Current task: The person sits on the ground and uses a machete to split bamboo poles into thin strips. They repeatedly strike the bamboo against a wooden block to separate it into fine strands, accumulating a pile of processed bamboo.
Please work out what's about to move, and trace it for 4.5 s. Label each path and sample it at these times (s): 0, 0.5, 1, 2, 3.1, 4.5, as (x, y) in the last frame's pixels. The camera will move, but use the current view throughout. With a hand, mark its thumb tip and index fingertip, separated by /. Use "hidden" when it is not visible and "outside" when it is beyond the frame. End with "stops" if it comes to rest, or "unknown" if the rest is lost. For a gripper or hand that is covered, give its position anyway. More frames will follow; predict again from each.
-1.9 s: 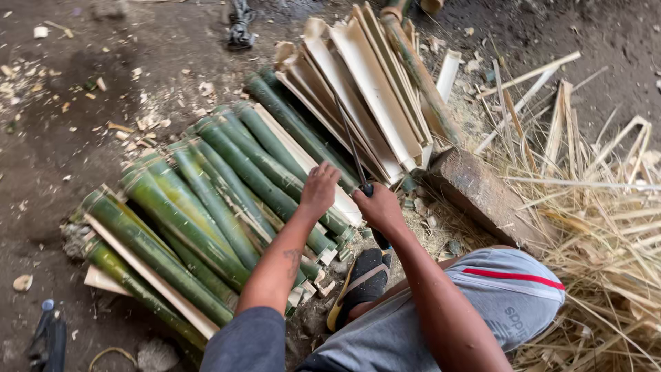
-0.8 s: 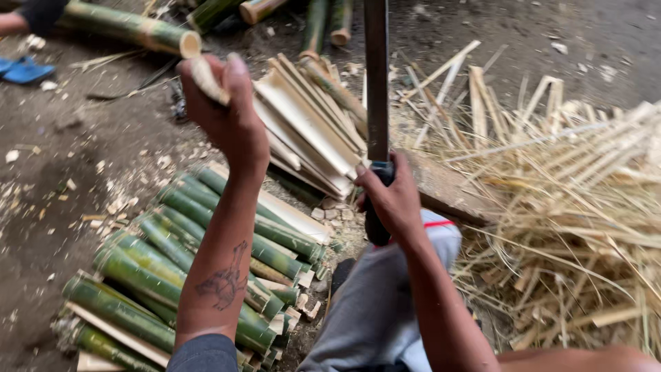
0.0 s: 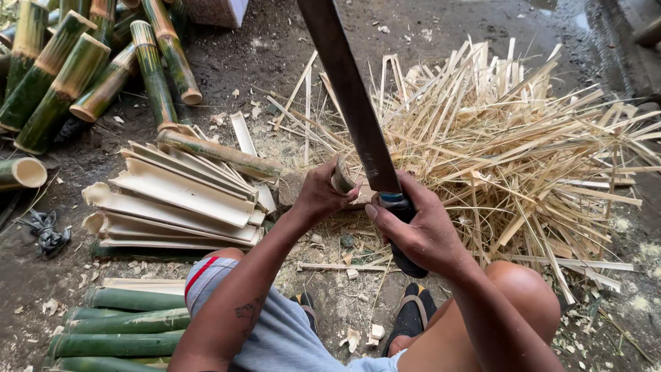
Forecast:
machete: (362, 124) (332, 138) (333, 140) (326, 136) (353, 127) (335, 188)
narrow split bamboo slat: (342, 178) (338, 184) (337, 180) (340, 181) (333, 159) (316, 197)
right hand: (370, 214)/(369, 188) (356, 230)/(353, 210) (355, 229)/(355, 209) (360, 227)/(373, 217) (379, 202)/(394, 194) (352, 232)/(357, 228)

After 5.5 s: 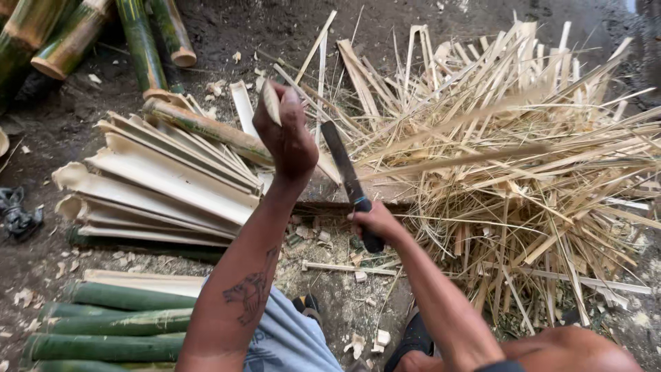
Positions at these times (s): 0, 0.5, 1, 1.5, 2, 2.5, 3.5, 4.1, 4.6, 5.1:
machete: (348, 181) (347, 197) (346, 195) (366, 214) (323, 178) (302, 195) (353, 204) (337, 172) (347, 182) (358, 188)
narrow split bamboo slat: (284, 119) (308, 107) (308, 102) (328, 174) (334, 178) (319, 170) (302, 155) (302, 150) (299, 146) (327, 170)
left hand: (291, 90)/(301, 100) (318, 93)/(319, 87) (316, 79)/(322, 83) (306, 147)/(307, 141) (300, 168)/(284, 167) (280, 148)/(267, 145) (259, 112)/(254, 124) (257, 118)/(257, 141) (258, 105)/(260, 130) (305, 138)/(300, 154)
right hand: (350, 213)/(355, 208) (354, 222)/(353, 213) (352, 233)/(354, 227) (373, 255)/(379, 247) (339, 266)/(344, 257) (334, 246)/(338, 246) (360, 240)/(367, 242) (341, 220)/(346, 227) (354, 222)/(361, 227) (369, 245)/(370, 246)

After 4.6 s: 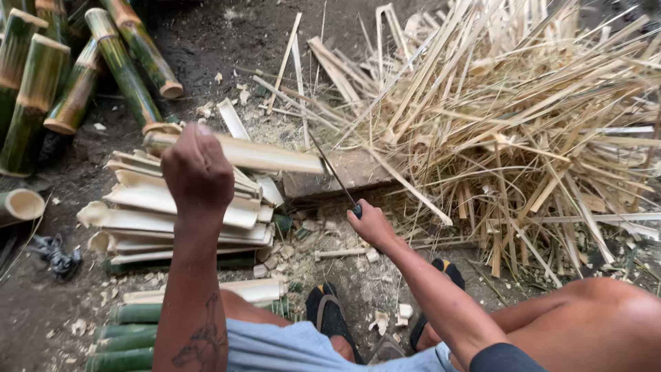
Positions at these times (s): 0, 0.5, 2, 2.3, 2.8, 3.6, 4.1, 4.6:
machete: (336, 178) (336, 182) (325, 192) (313, 185) (335, 187) (313, 162) (306, 155) (337, 175)
narrow split bamboo slat: (253, 155) (277, 172) (283, 170) (291, 172) (267, 160) (284, 146) (282, 146) (264, 137)
left hand: (200, 126)/(213, 148) (245, 147)/(250, 162) (264, 153)/(258, 178) (268, 159)/(257, 184) (218, 134)/(223, 160) (280, 131)/(264, 133) (260, 123)/(248, 128) (228, 110)/(221, 119)
right hand: (350, 215)/(359, 219) (357, 235)/(360, 236) (357, 242)/(364, 237) (346, 244)/(352, 243) (354, 227)/(356, 223) (347, 242)/(352, 243) (332, 229)/(337, 228) (351, 213)/(356, 214)

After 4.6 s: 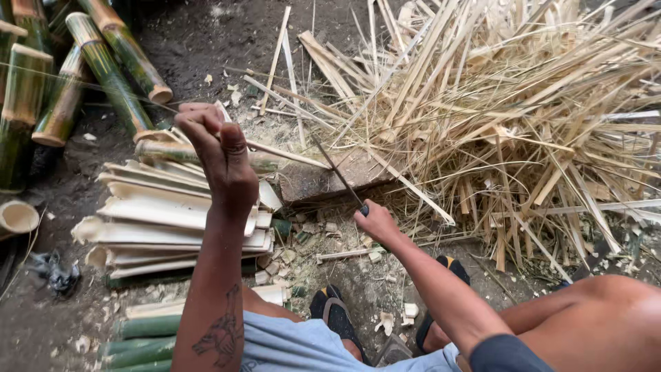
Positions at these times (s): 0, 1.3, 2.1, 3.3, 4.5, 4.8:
machete: (339, 176) (346, 182) (374, 200) (337, 196) (314, 206) (325, 200)
narrow split bamboo slat: (263, 148) (264, 141) (269, 121) (259, 181) (266, 177) (258, 177)
left hand: (225, 123)/(218, 131) (226, 112)/(220, 121) (304, 140)/(304, 129) (185, 164)/(203, 169) (186, 159)/(240, 160) (181, 154)/(237, 167)
right hand: (354, 214)/(360, 215) (364, 221)/(371, 222) (382, 243)/(389, 235) (338, 234)/(340, 236) (334, 249)/(336, 249) (349, 243)/(354, 243)

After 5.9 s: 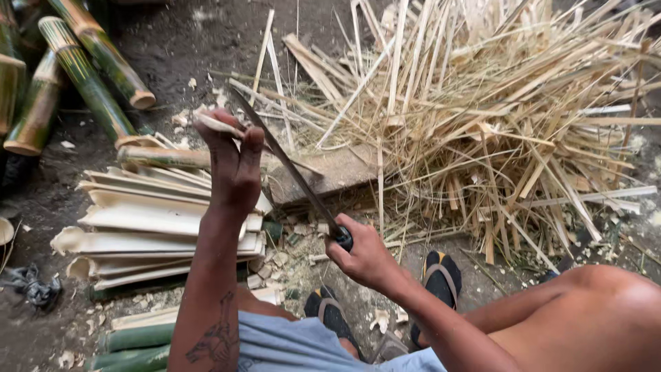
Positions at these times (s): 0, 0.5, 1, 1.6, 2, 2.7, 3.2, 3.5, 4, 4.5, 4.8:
machete: (289, 167) (294, 161) (347, 199) (223, 254) (243, 294) (247, 243) (252, 248) (258, 246) (266, 248) (301, 222) (308, 220)
narrow split bamboo slat: (258, 143) (255, 138) (230, 137) (79, 369) outside (141, 352) stops
wide curved split bamboo piece: (160, 214) (160, 214) (160, 214) (160, 214) (160, 214) (160, 214) (160, 214) (160, 214) (163, 216) outside (113, 130)
left hand: (250, 134)/(228, 124) (244, 118)/(192, 113) (253, 118)/(239, 123) (120, 304)/(97, 327) (188, 343)/(162, 354) (224, 262)/(225, 248) (232, 257)/(229, 253) (237, 259)/(234, 250) (216, 233)/(219, 237) outside (98, 141)/(84, 156)
right hand: (337, 243)/(340, 242) (337, 231)/(340, 230) (364, 234)/(369, 235) (282, 276)/(284, 266) (278, 305)/(288, 293) (285, 272)/(294, 265) (290, 277)/(298, 267) (297, 283)/(309, 276) (297, 284)/(309, 280) (319, 263)/(328, 265) (323, 270)/(332, 260)

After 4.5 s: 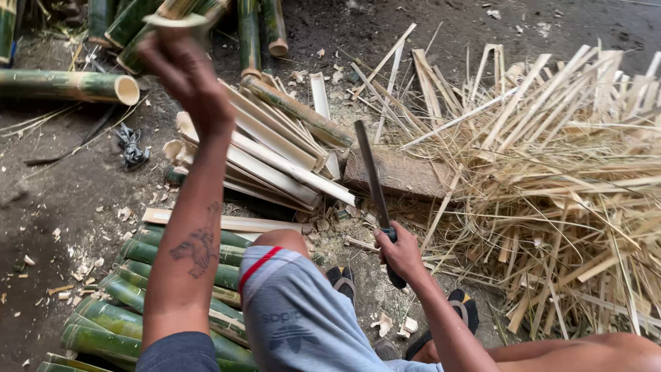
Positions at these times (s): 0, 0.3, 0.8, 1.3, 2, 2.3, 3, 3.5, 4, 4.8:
machete: (376, 191) (384, 191) (344, 193) (423, 161) (439, 139) (477, 105) (479, 122) (475, 116) (476, 112) (491, 117)
wide curved split bamboo piece: (178, 31) (303, 41) (299, 72) (383, 116) (410, 126) (421, 167) (433, 169) (437, 167) (442, 166) (451, 178)
left hand: (187, 49)/(159, 34) (332, 32)/(317, 37) (328, 79)/(323, 74) (397, 121)/(401, 115) (429, 143)/(426, 118) (433, 189)/(427, 165) (450, 188)/(445, 161) (446, 183)/(440, 163) (445, 183)/(439, 161) (450, 189)/(438, 156)
right hand: (375, 231)/(379, 238) (376, 238)/(385, 236) (353, 238)/(359, 233) (404, 226)/(412, 227) (431, 205)/(437, 196) (466, 213)/(475, 189) (470, 220)/(477, 188) (473, 216)/(493, 210) (471, 213)/(491, 210) (478, 214)/(495, 214)

